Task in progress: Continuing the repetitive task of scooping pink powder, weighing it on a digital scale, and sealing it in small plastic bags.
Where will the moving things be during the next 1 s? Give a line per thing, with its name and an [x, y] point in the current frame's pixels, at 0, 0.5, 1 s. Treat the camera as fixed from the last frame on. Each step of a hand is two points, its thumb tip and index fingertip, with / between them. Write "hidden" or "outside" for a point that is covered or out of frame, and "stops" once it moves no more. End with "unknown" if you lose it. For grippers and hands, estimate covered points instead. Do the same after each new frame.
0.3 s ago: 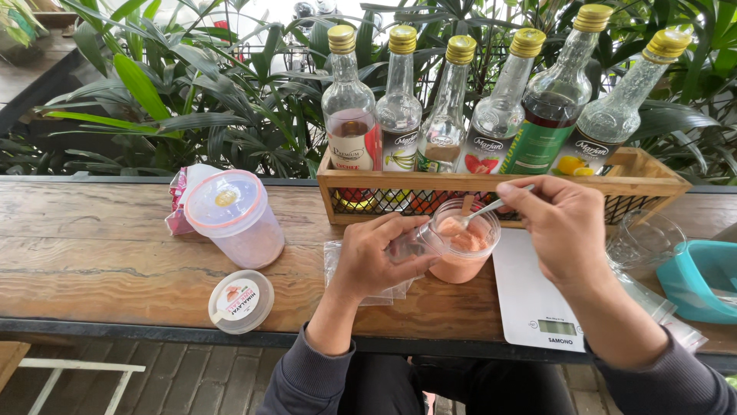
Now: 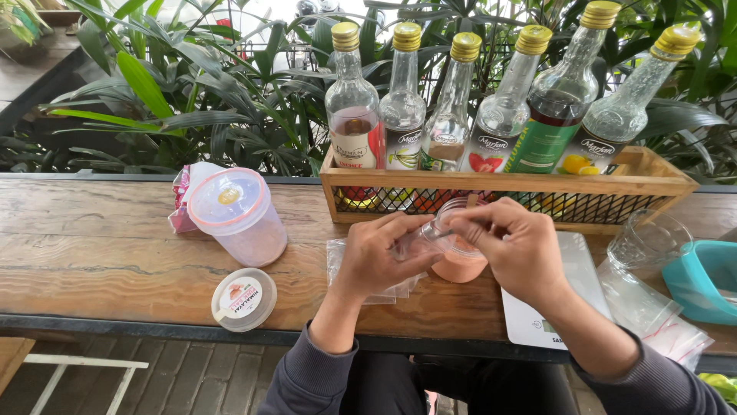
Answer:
metal spoon: [449, 232] [501, 205] [481, 227]
right hand: [454, 222]/[454, 218] [526, 192]/[528, 191] [488, 212]/[489, 212]

